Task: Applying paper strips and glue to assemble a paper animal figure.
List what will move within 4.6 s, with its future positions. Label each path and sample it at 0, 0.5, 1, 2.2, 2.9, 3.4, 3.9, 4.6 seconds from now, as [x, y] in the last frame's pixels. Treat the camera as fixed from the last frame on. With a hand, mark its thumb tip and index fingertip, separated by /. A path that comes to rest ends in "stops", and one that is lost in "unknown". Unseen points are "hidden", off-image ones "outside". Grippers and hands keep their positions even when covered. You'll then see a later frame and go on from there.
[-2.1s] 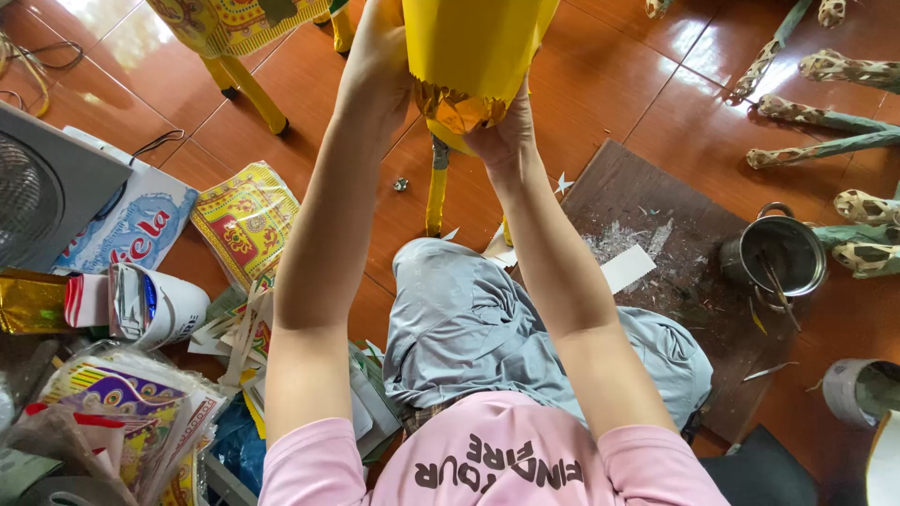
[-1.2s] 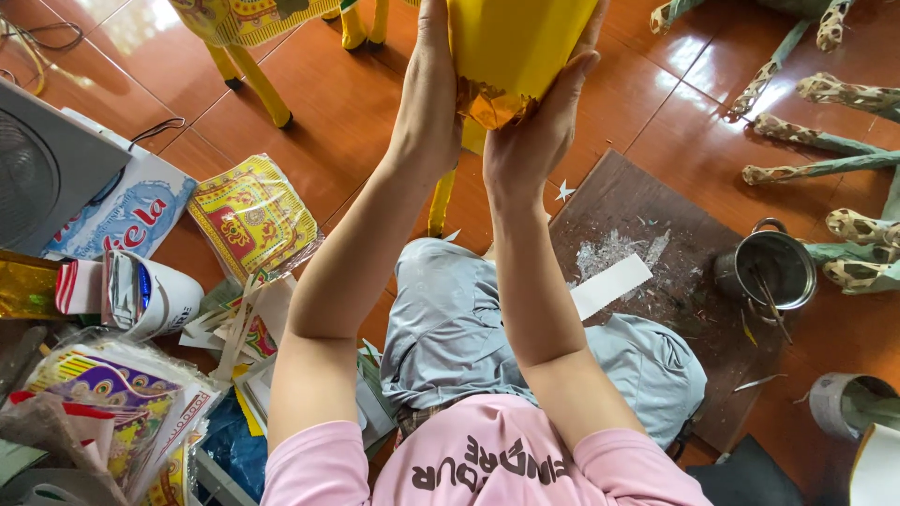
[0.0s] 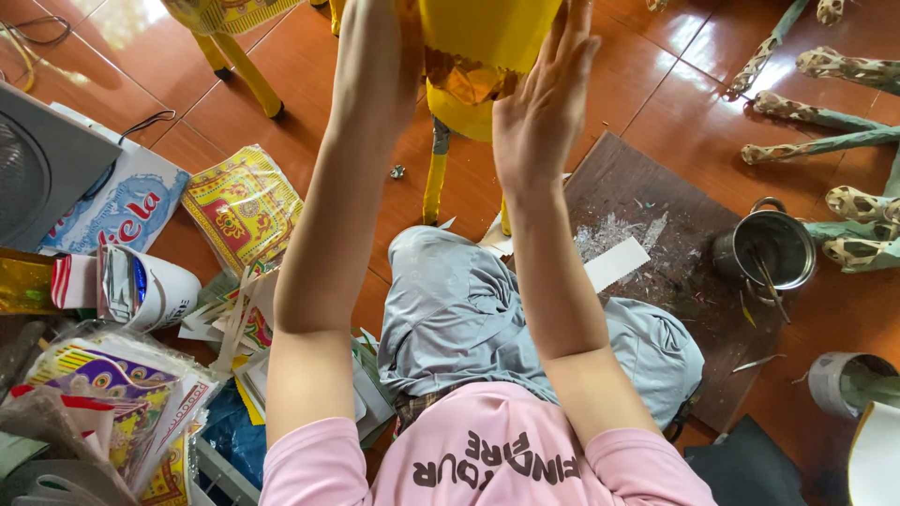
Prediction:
yellow paper horse figure: [475, 59] [456, 64] [437, 87] [436, 103] [436, 115] [531, 141] stops
left hand: outside outside [488, 185]/[475, 167] [385, 173]/[390, 149] [383, 226]/[369, 213] [384, 216]/[367, 202] [551, 309]/[545, 296] [544, 309]/[541, 306]
right hand: [599, 47]/outside [526, 83]/[531, 32] [640, 287]/[627, 270] [580, 267]/[575, 254] [516, 184]/[531, 162] [556, 275]/[567, 256] [664, 371]/[687, 359] [650, 458]/[694, 456]

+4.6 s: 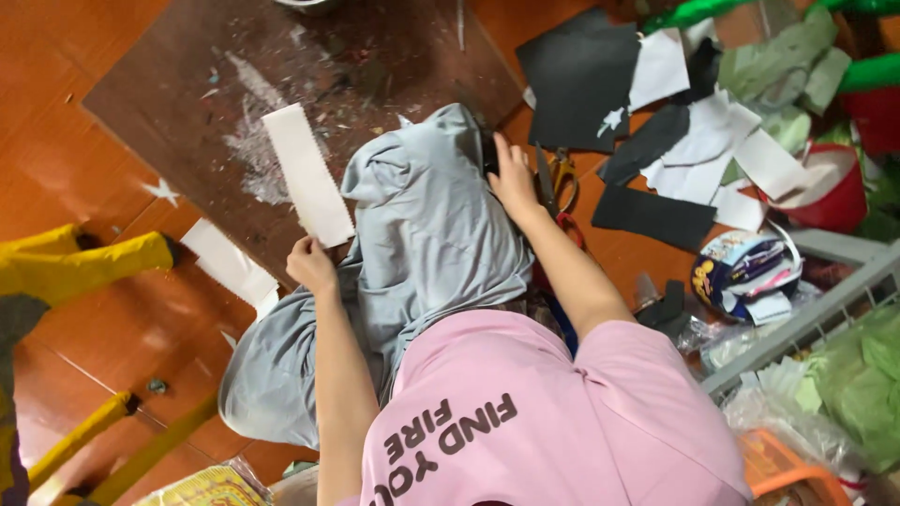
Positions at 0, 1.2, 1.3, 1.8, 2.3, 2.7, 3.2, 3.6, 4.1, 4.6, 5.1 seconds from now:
small yellow paper patch with white back: hidden [487, 96] [399, 134] [298, 240] [291, 232] [258, 236] [219, 256] [186, 285] [197, 285] [184, 302] [103, 381]
wooden glue brush: hidden hidden hidden outside outside outside [260, 219] [279, 230] [269, 237] outside outside
left hand: [315, 237]/[313, 237] [318, 225]/[323, 220] [333, 206]/[352, 200] [286, 233]/[289, 222] [281, 232]/[276, 224] [248, 241]/[238, 233] [234, 276]/[199, 250] [177, 312]/[163, 280] [207, 301]/[174, 278] [161, 329]/[161, 295] [150, 391]/[149, 358]
right hand: [490, 172]/[497, 130] [506, 105]/[507, 97] [428, 156]/[424, 152] outside [349, 31]/[349, 15] [346, 19]/[344, 35] [323, 216]/[302, 214] [336, 226]/[318, 228] [313, 236]/[291, 237] [296, 26]/outside [74, 399]/[56, 406]

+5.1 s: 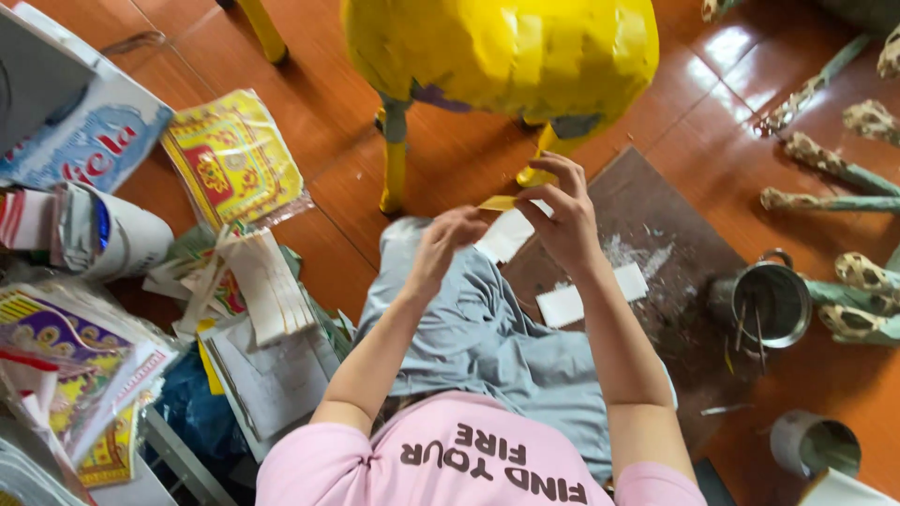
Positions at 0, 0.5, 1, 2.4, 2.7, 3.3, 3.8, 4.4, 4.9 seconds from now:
yellow paper horse figure: [499, 49] [499, 49] [499, 49] [499, 49] [499, 49] [499, 49] [499, 49] [557, 45] [672, 56]
small yellow paper patch with white back: [498, 204] [441, 87] [437, 83] hidden hidden hidden hidden hidden hidden
left hand: [461, 218]/[476, 213] [425, 86]/[347, 51] [418, 73]/[344, 43] [429, 104]/[368, 65] [424, 129]/[361, 80] [393, 216]/[388, 207] [432, 221]/[421, 198] [446, 177]/[439, 151] [531, 142]/[536, 90]
right hand: [519, 205]/[522, 197] [441, 82]/[458, 72] [467, 71]/[473, 64] [433, 85]/[419, 54] [458, 122]/[453, 99] [649, 322]/[643, 315] [640, 313]/[643, 304] [570, 216]/[602, 189] [617, 203]/[633, 181]

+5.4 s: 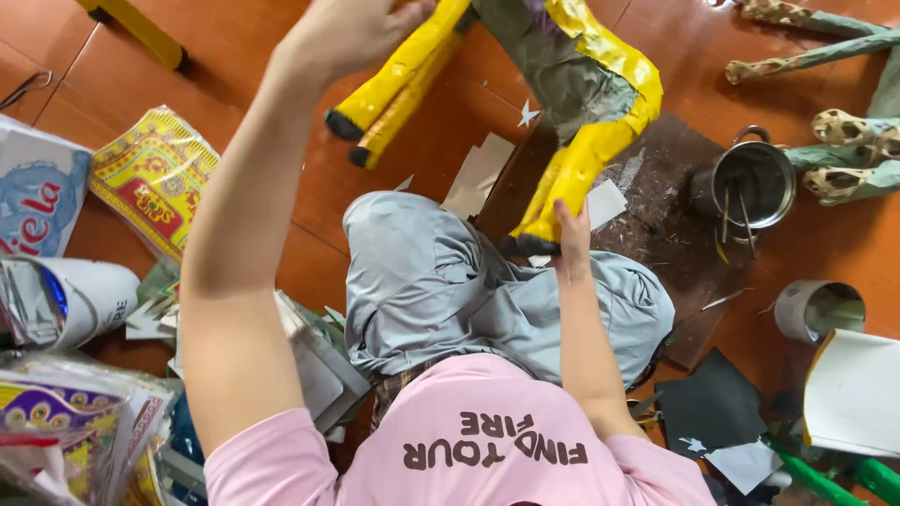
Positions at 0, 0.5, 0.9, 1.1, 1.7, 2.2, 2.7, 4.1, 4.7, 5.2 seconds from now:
yellow paper horse figure: [555, 49] [492, 80] stops
handwritten notebook: [316, 372] [316, 372] [288, 375] [287, 366] [263, 364] [188, 368] [367, 277] [357, 293] [362, 316] [253, 342]
handwritten notebook page: hidden hidden hidden hidden hidden hidden [380, 272] [385, 280] [459, 177] [539, 164]
right hand: [556, 198]/[562, 183] [577, 186]/[561, 182] [551, 215]/[550, 203] [543, 212]/[542, 201] [521, 214]/[516, 210] [475, 257]/[478, 259] [400, 328]/[367, 302] [392, 326]/[382, 323] [490, 175]/[494, 187] [583, 145]/[586, 136]

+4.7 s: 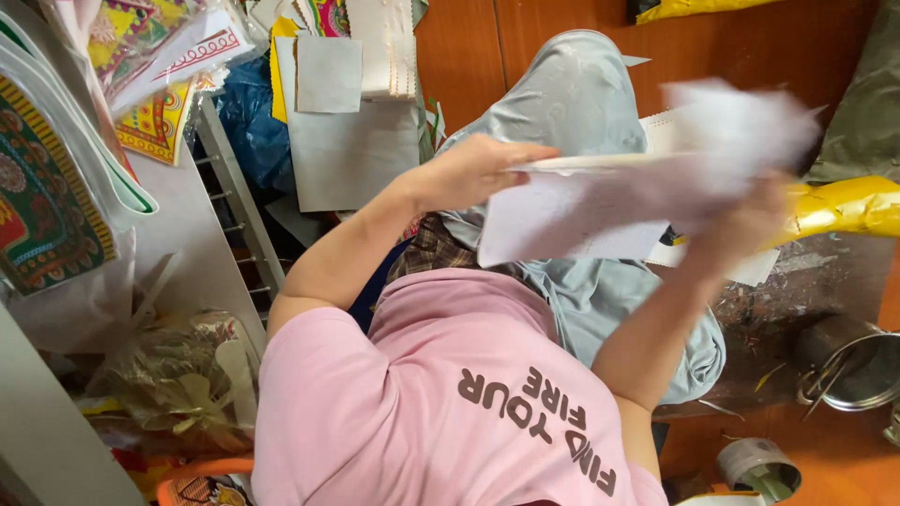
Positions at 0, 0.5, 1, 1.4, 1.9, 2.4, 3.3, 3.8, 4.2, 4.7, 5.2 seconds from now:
handwritten notebook: [577, 211] [367, 78] [327, 99] [395, 26] stops
handwritten notebook page: [724, 148] [795, 217] [682, 220] [635, 191] [669, 288] [593, 235] [640, 246] [664, 301] [650, 302] [626, 287] [647, 266]
left hand: [523, 181]/[554, 149] [302, 119]/[300, 94] [305, 159]/[278, 145] [579, 190]/[599, 137] [601, 214]/[608, 210] [611, 189]/[607, 180] [666, 200]/[701, 199] [652, 243]/[667, 255] [674, 273]/[692, 269] [672, 256]/[685, 258] [676, 252]/[682, 233]
right hand: [758, 181]/[738, 193] [870, 254]/[877, 245] [751, 233]/[730, 236] [689, 233]/[677, 226] [666, 261]/[705, 251] [678, 227]/[650, 216] [740, 267]/[728, 255] [733, 333]/[777, 327] [670, 307]/[677, 299] [703, 273]/[682, 268] [729, 270]/[697, 266]

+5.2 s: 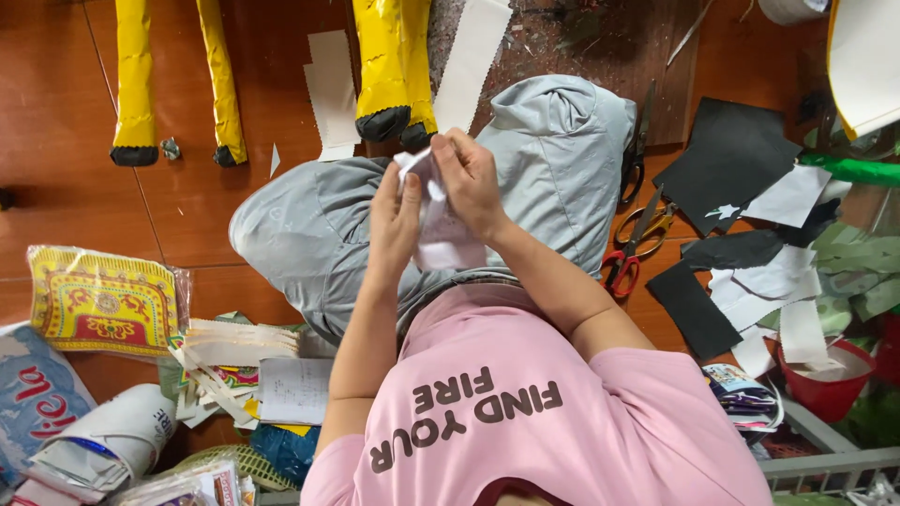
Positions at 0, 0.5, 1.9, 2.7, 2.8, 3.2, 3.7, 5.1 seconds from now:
yellow paper horse figure: [382, 42] [382, 42] [245, 26] [243, 30] [246, 30] [263, 25] [263, 24] [225, 26]
handwritten notebook page: [439, 214] [402, 199] [309, 140] [404, 103] [403, 103] [400, 105] [396, 106] hidden
left hand: [427, 184]/[417, 166] [446, 205]/[400, 167] [308, 158]/[286, 129] [406, 111]/[401, 94] [399, 101]/[396, 87] [396, 93]/[389, 78] [415, 129]/[387, 90] [396, 106]/[375, 55]
right hand: [437, 140]/[439, 164] [382, 158]/[370, 110] [511, 107]/[506, 41] [489, 122]/[484, 58] [489, 127]/[483, 59] [486, 126]/[483, 61] [486, 125]/[484, 59] [487, 140]/[479, 75]

